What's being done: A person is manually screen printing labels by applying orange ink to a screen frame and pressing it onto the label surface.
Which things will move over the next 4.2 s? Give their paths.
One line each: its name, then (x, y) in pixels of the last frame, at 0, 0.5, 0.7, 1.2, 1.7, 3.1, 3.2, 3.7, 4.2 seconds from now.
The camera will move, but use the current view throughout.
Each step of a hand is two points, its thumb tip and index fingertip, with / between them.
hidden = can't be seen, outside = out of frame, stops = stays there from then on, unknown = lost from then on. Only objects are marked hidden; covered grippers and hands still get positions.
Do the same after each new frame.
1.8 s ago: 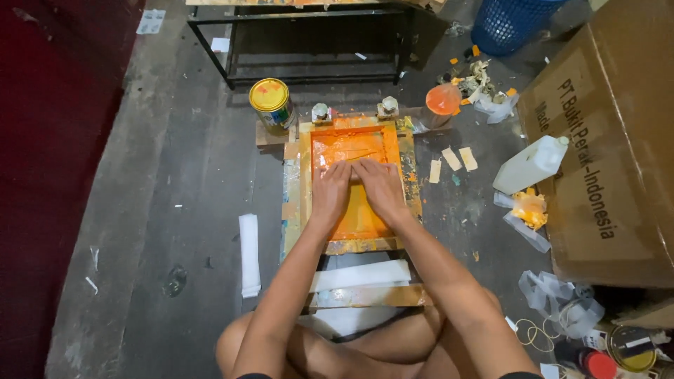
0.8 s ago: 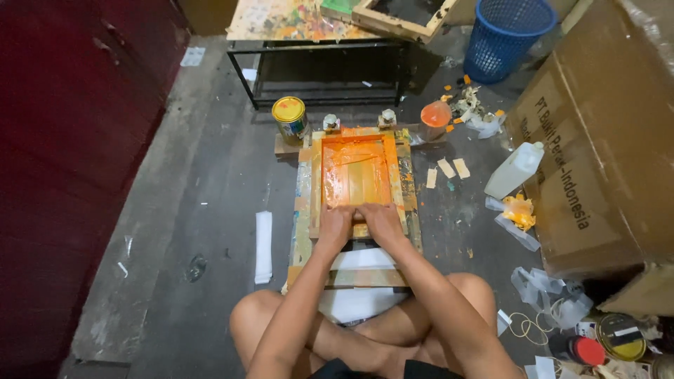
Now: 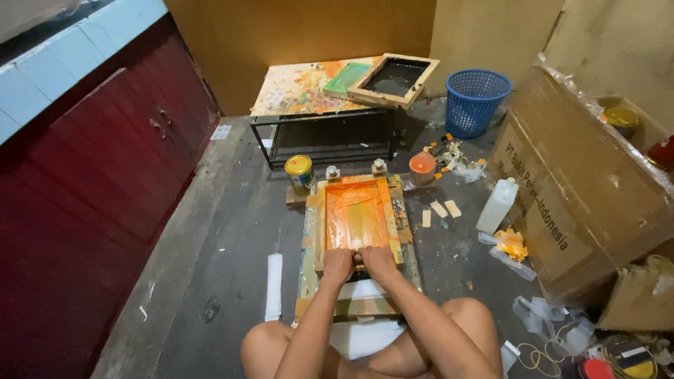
wooden squeegee: (357, 256) (357, 259) (358, 259) (358, 258) (360, 258) (352, 195) (352, 198) (357, 247) (361, 260)
left hand: (351, 260)/(353, 259) (351, 261)/(355, 261) (352, 265)/(354, 261) (352, 264)/(353, 261) (352, 265)/(356, 263) (347, 197)/(350, 195) (347, 201)/(350, 200) (346, 250)/(352, 252) (349, 261)/(352, 263)
right hand: (367, 254)/(362, 256) (367, 256)/(361, 257) (367, 257)/(361, 258) (366, 255)/(358, 256) (370, 256)/(363, 257) (356, 193)/(351, 195) (356, 196)/(352, 199) (366, 249)/(358, 248) (370, 261)/(362, 263)

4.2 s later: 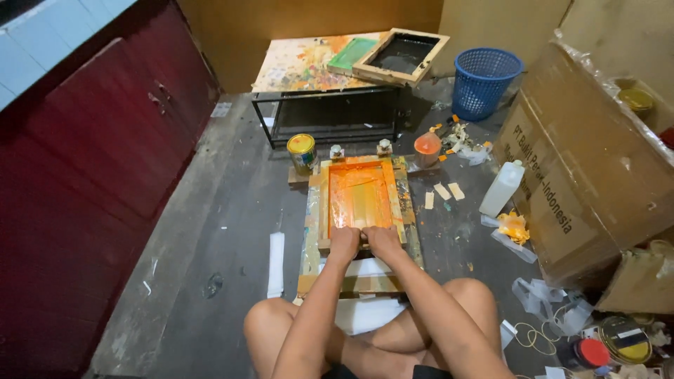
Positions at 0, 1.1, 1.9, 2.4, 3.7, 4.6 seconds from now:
wooden squeegee: (363, 235) (363, 238) (361, 239) (361, 227) (358, 198) (362, 233)
left hand: (352, 235)/(355, 238) (353, 240)/(354, 242) (354, 241)/(358, 243) (354, 232)/(355, 233) (351, 198)/(355, 203) (351, 237)/(354, 237)
right hand: (372, 235)/(364, 237) (368, 239)/(364, 238) (370, 240)/(364, 237) (371, 227)/(366, 227) (365, 198)/(358, 200) (368, 233)/(362, 233)

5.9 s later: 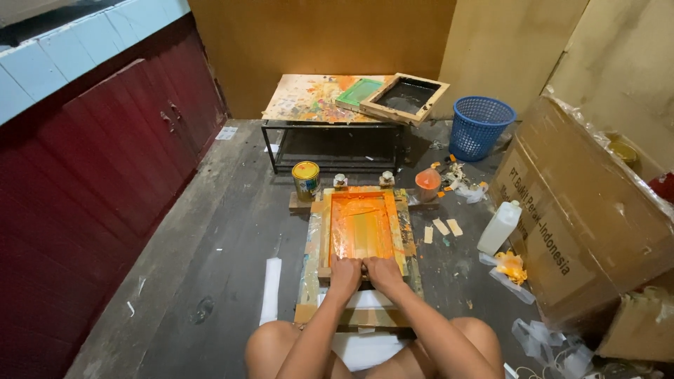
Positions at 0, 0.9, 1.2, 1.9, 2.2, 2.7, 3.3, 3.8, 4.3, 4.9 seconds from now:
wooden squeegee: (363, 265) (361, 261) (359, 252) (360, 204) (360, 212) (361, 252) (364, 263) stops
left hand: (357, 267)/(360, 267) (357, 269)/(358, 266) (357, 260)/(356, 254) (357, 208)/(358, 205) (353, 211)/(356, 213) (357, 254)/(356, 254) (353, 264)/(353, 266) (354, 266)/(354, 268) stops
right hand: (370, 265)/(364, 267) (367, 268)/(367, 267) (366, 257)/(368, 256) (365, 205)/(358, 204) (365, 210)/(359, 212) (369, 256)/(360, 252) (371, 267)/(363, 266) (371, 268)/(364, 269) (370, 269)/(364, 266) (372, 270)/(370, 268)

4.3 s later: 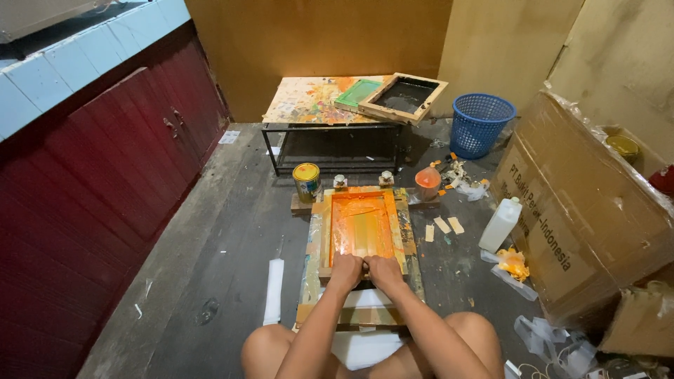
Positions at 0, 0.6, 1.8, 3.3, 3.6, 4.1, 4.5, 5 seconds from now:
wooden squeegee: (365, 264) (364, 263) (361, 198) (360, 263) stops
left hand: (356, 267)/(356, 267) (359, 268)/(359, 266) (355, 197)/(358, 198) (350, 268)/(350, 267) (352, 268)/(353, 268) (354, 269)/(356, 270) stops
right hand: (371, 268)/(365, 265) (373, 268)/(371, 266) (368, 200)/(361, 200) (368, 265)/(362, 264) (365, 270)/(365, 265) stops

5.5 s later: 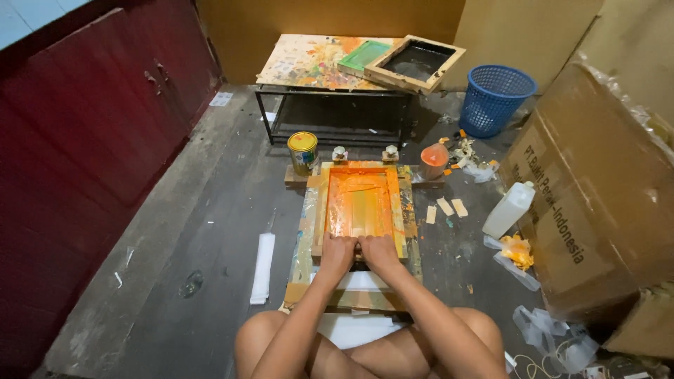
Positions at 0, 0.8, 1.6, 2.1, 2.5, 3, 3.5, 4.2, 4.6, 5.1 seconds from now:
wooden squeegee: (358, 244) (356, 221) (354, 181) (356, 222) (360, 236) (359, 240) (360, 244) (360, 244) (357, 240) (355, 215)
left hand: (350, 248)/(355, 248) (346, 226)/(347, 227) (347, 181)/(351, 184) (348, 222)/(351, 226) (349, 237)/(350, 239) (349, 242)/(349, 243) (347, 245)/(347, 244) (350, 248)/(348, 247) (350, 246)/(351, 243) (351, 220)/(346, 214)
right hand: (365, 247)/(363, 244) (370, 224)/(365, 224) (361, 181)/(354, 182) (367, 228)/(357, 223) (371, 247)/(361, 237) (368, 251)/(362, 243) (369, 250)/(361, 245) (371, 250)/(363, 246) (366, 246)/(360, 241) (371, 226)/(360, 223)

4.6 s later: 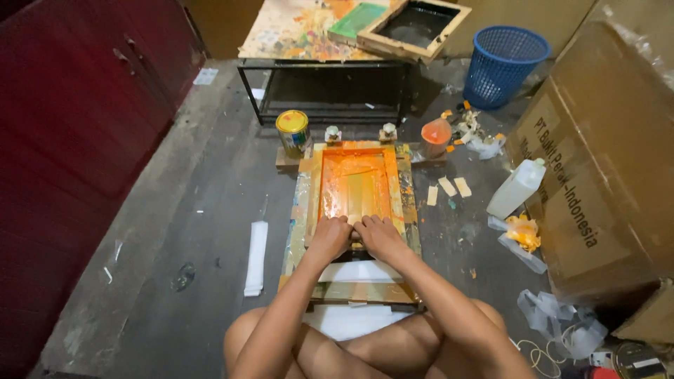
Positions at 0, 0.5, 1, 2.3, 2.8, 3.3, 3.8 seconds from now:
wooden squeegee: (354, 230) (352, 202) (349, 163) (359, 228) (357, 234) stops
left hand: (347, 236)/(348, 232) (348, 208)/(342, 201) (341, 167)/(343, 165) (346, 231)/(348, 230) (347, 238)/(346, 236) stops
right hand: (364, 236)/(358, 230) (369, 213)/(358, 210) (357, 166)/(346, 161) (367, 241)/(358, 234) (366, 243)/(356, 235) (361, 245)/(359, 241) (363, 240)/(356, 237)

